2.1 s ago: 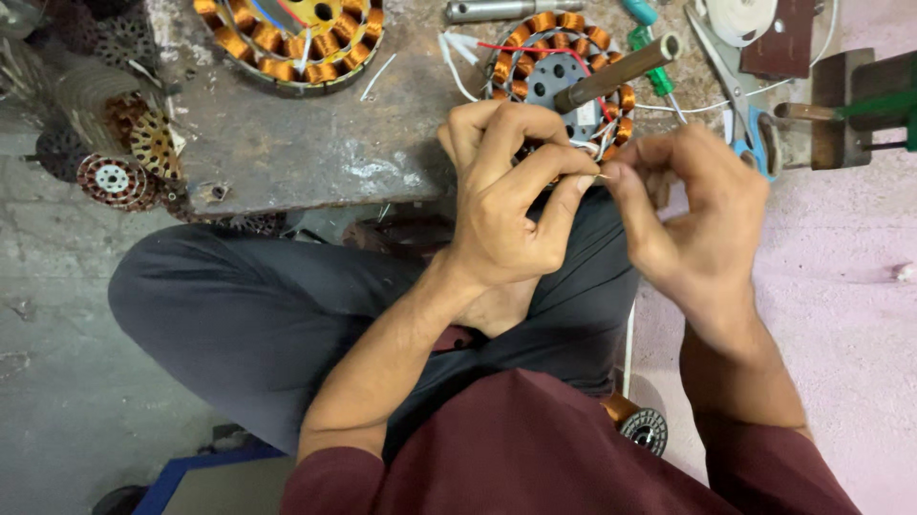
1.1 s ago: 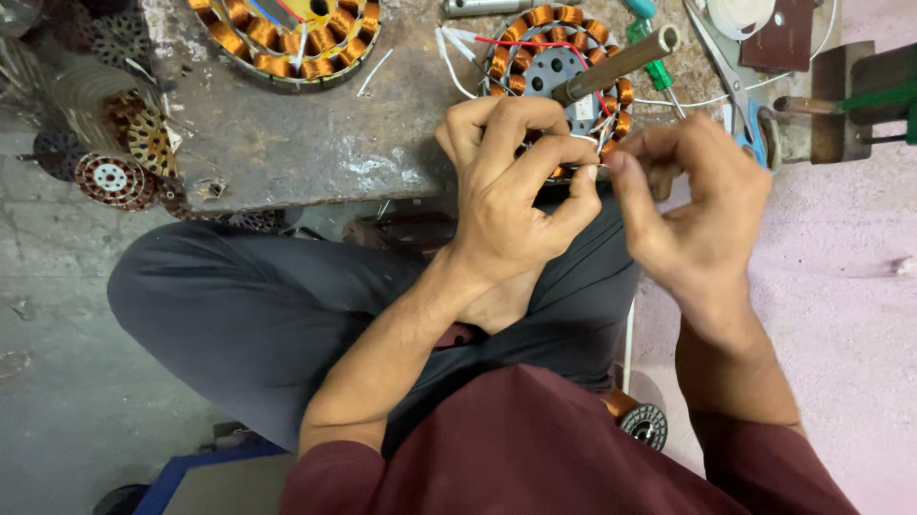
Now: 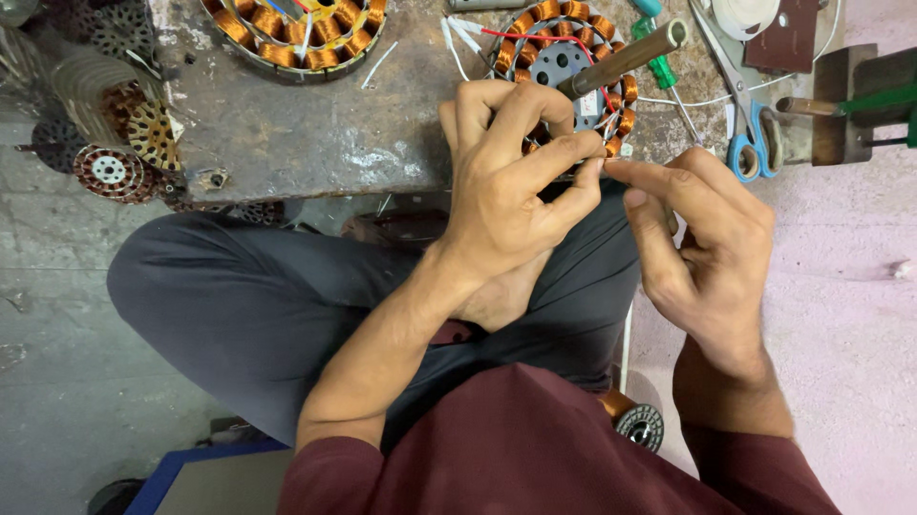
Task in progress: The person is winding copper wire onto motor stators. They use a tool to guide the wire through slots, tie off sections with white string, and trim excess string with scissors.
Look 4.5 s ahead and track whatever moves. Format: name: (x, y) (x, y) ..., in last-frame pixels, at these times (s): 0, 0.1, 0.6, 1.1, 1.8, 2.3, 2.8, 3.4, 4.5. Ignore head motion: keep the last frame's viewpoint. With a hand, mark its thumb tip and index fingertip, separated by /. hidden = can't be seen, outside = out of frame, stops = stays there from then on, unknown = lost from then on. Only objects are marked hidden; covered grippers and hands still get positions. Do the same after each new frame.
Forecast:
right hand: (631, 191)/(617, 167) (634, 192)/(620, 167) (629, 163)/(640, 166) (614, 183)/(628, 181) (619, 143)/(637, 148) (629, 155)/(643, 156) (625, 185)/(632, 174) (631, 164)/(639, 161) (618, 186)/(624, 180)

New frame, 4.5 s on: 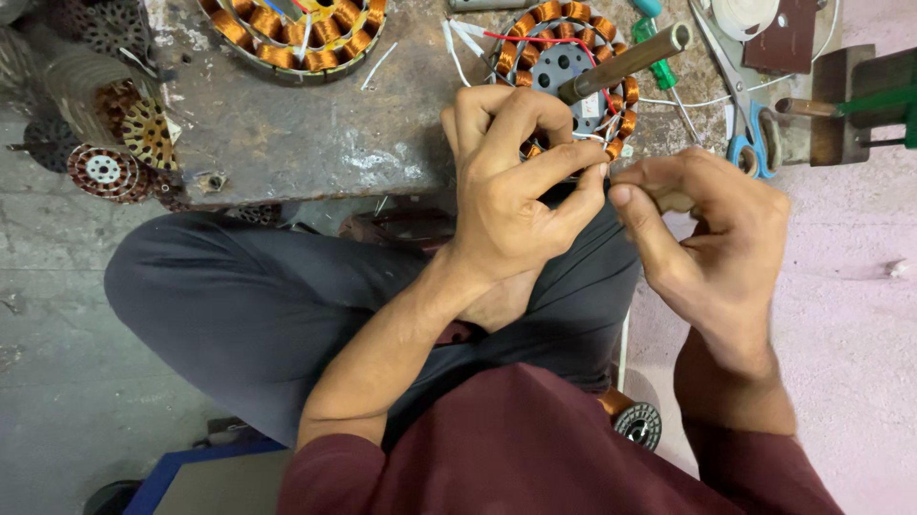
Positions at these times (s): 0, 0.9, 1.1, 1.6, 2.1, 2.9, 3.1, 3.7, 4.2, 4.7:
copper-wound stator with grey hub and metal shaft: (565, 80) (561, 83) (563, 83) (568, 87) (571, 84) (569, 88) (570, 89) (569, 92) (572, 97) (599, 109)
blue-handled scissors: (739, 89) (739, 89) (739, 89) (739, 89) (739, 89) (739, 89) (739, 89) (739, 89) (739, 89) (757, 109)
left hand: (598, 170)/(598, 157) (595, 174)/(598, 163) (592, 176)/(599, 162) (596, 181)/(601, 168) (601, 181)/(607, 166) (605, 178)/(606, 168) (603, 178)/(606, 171) (601, 183)/(607, 172) (602, 188)/(609, 177) (613, 195)/(624, 179)
right hand: (621, 185)/(627, 180) (611, 173)/(619, 167) (628, 173)/(635, 168) (631, 176)/(635, 173) (638, 163)/(648, 166) (625, 191)/(633, 194) (637, 159)/(647, 160) (633, 160)/(641, 159) (625, 162)/(640, 159) (764, 176)/(776, 148)

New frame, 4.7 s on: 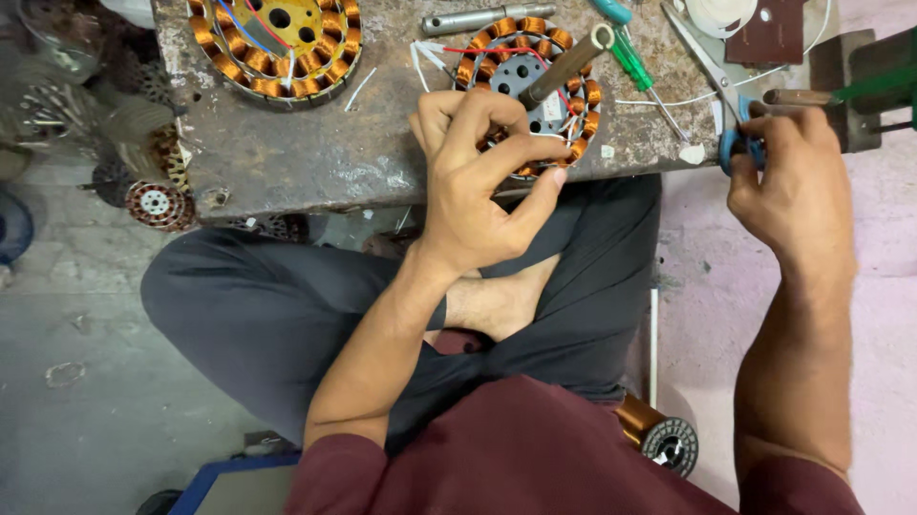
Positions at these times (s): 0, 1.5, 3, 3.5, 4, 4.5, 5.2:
copper-wound stator with grey hub and metal shaft: (527, 94) (534, 112) (527, 106) (524, 101) (525, 103) (530, 121) (637, 90)
blue-handled scissors: (724, 89) (606, 291) (726, 107) stops
left hand: (556, 174)/(558, 156) (556, 163)/(558, 150) (542, 175)/(535, 162) (542, 175)/(537, 155) (537, 176)/(536, 161) (535, 190)/(525, 168) unknown
right hand: (745, 155)/(751, 125) (692, 346)/(614, 379) (595, 171)/(572, 164) (565, 165)/(578, 159) (569, 156)/(568, 149) (612, 208)/(608, 179) outside

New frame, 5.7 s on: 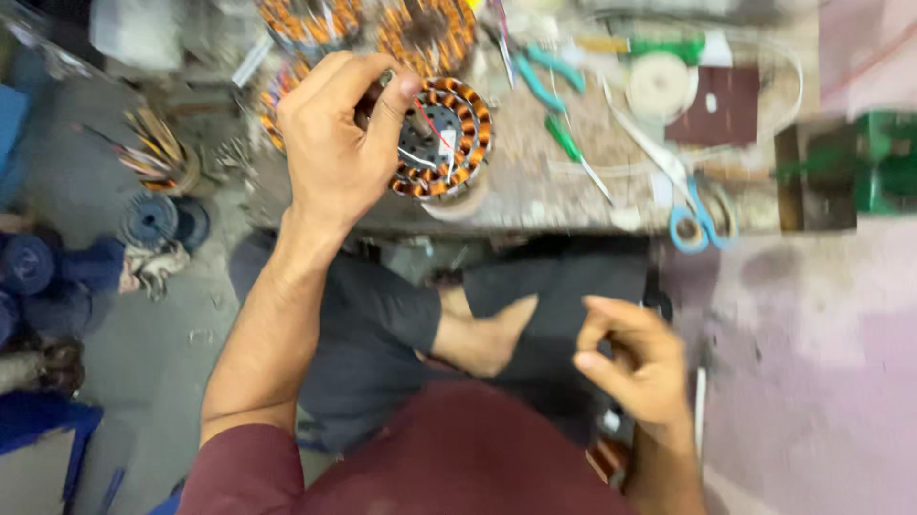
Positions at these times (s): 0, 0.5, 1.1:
copper-wound stator with grey hub and metal shaft: (430, 137) outside outside
left hand: (414, 62)/(399, 63) outside outside
right hand: (580, 363)/(586, 317) (544, 298)/(546, 297) (537, 298)/(540, 296)

